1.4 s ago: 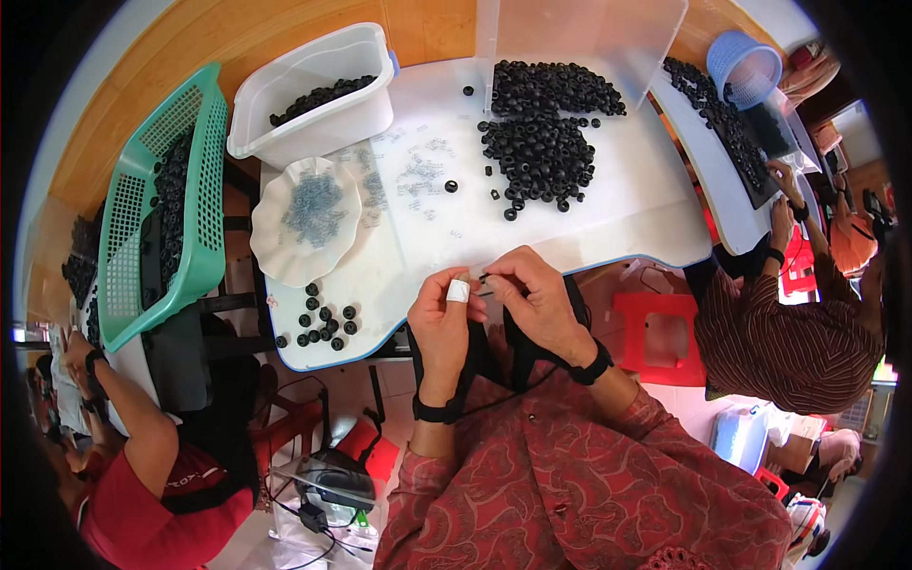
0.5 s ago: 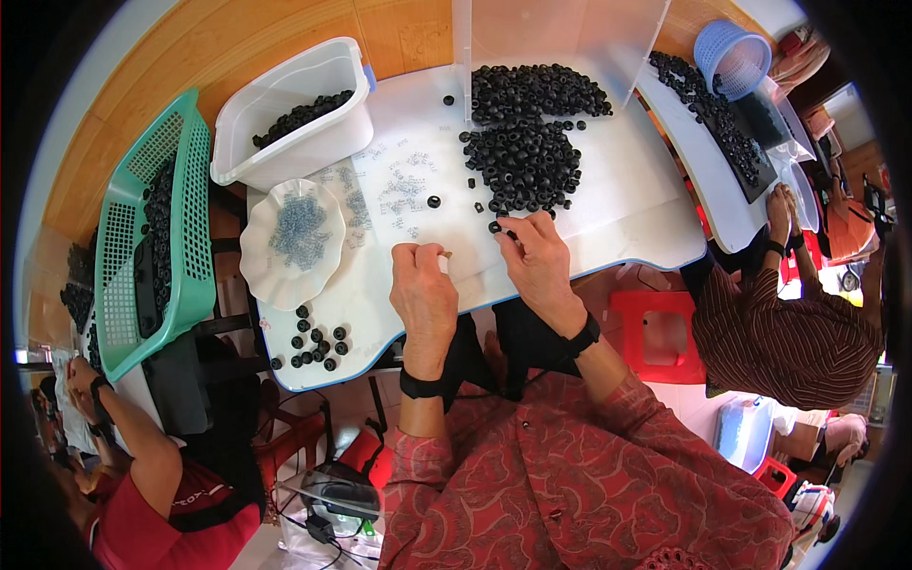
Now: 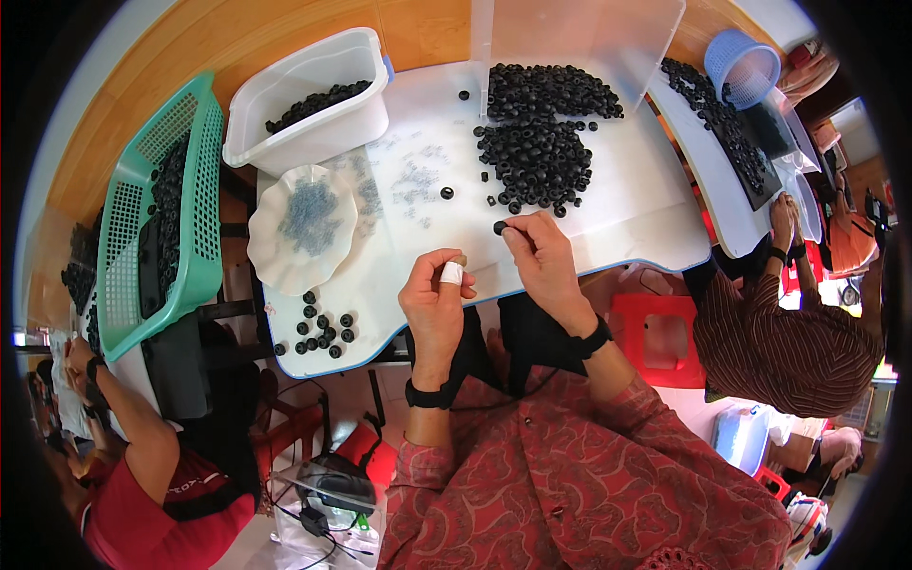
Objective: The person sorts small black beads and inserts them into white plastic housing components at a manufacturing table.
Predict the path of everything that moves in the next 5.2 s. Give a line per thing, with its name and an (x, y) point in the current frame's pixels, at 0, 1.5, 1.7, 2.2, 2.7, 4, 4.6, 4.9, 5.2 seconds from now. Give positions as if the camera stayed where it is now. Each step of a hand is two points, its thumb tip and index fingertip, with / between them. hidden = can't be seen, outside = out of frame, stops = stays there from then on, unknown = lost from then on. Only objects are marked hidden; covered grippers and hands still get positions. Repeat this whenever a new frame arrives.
small black plastic cap: (500, 227) (489, 289) (493, 293) (501, 299) (507, 302) (494, 310) (516, 316) (518, 314) (526, 304)
left hand: (454, 263)/(459, 252) (471, 298)/(477, 281) (476, 299)/(476, 284) (492, 304)/(494, 285) (498, 305)/(502, 281) (493, 318)/(491, 292) (481, 323)/(481, 295) (473, 322)/(474, 292) (478, 318)/(483, 290)
right hand: (506, 232)/(507, 226) (500, 289)/(486, 293) (504, 293)/(487, 297) (514, 290)/(500, 308) (519, 289)/(500, 308) (516, 315)/(505, 309) (512, 326)/(517, 304) (522, 317)/(517, 294) (530, 307)/(520, 280)

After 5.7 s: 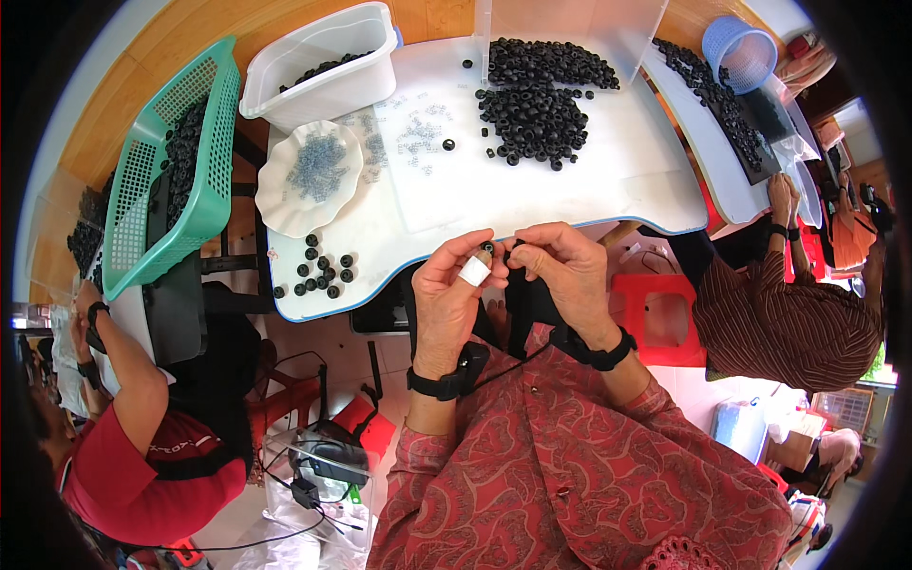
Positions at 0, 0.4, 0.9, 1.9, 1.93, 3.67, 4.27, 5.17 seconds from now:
small black plastic cap: (519, 245) (513, 246) (510, 245) (513, 245) (513, 245) (505, 250) (504, 252) (496, 257)
right hand: (520, 253)/(516, 237) (517, 252)/(504, 225) (517, 251)/(515, 215) (523, 246)/(519, 225) (524, 246)/(520, 224) (517, 250)/(516, 230) (513, 250)/(513, 235) (507, 256)/(505, 240)

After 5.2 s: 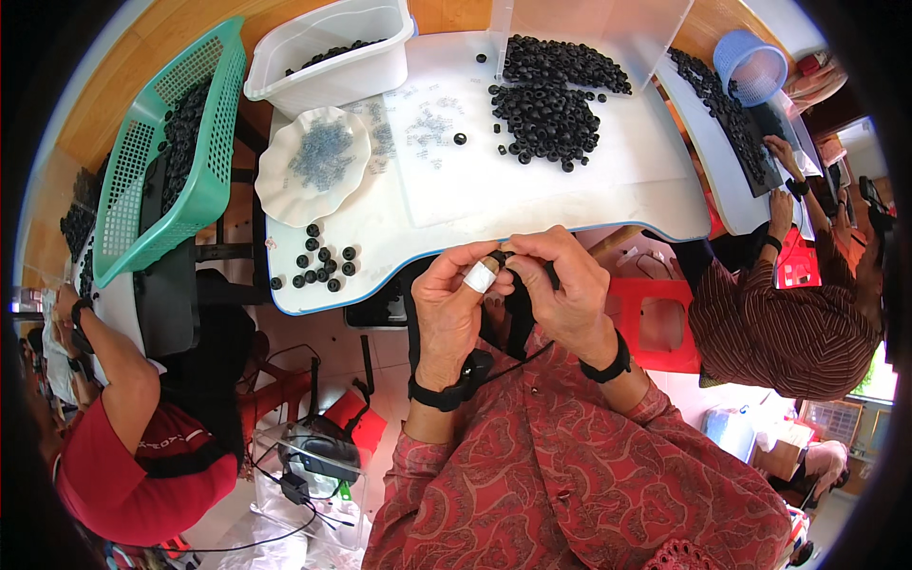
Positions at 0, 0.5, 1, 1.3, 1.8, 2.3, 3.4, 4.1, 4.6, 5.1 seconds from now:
small black plastic cap: (507, 256) (505, 261) (499, 259) (496, 269) (493, 264) (488, 262) hidden hidden hidden hidden
left hand: (486, 263)/(491, 242) (482, 266)/(489, 246) (479, 263)/(483, 247) (481, 267)/(486, 253) (475, 264)/(479, 247) (473, 266)/(476, 250) (465, 229)/(473, 216) stops
right hand: (518, 256)/(519, 240) (516, 262)/(517, 242) (509, 263)/(509, 244) (505, 272)/(504, 266) (503, 264)/(502, 259) (497, 266)/(495, 263) (478, 230)/(476, 213) (479, 234)/(482, 214) (484, 236)/(487, 208) (488, 230)/(495, 210)

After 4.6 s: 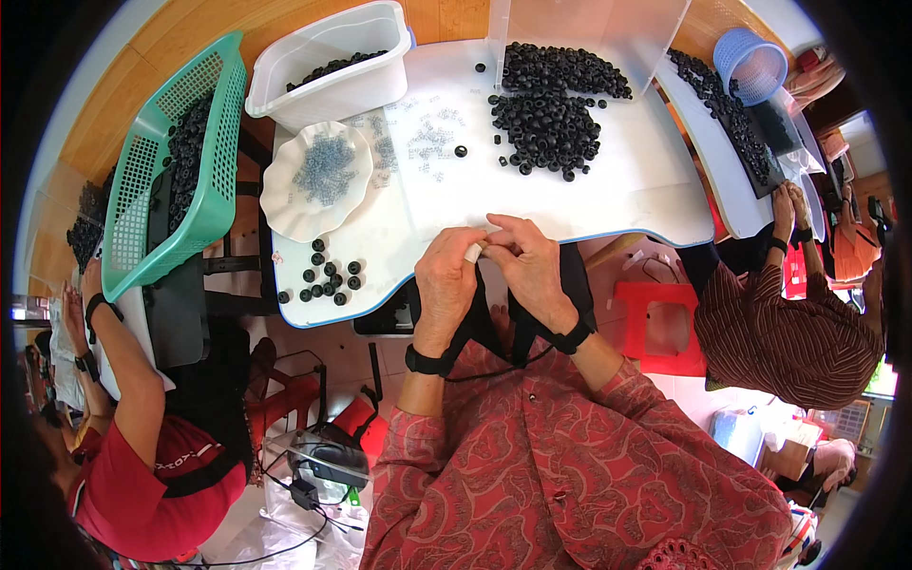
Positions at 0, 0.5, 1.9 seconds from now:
right hand: (488, 248)/(491, 219) (492, 241)/(498, 222) (501, 251)/(508, 234)

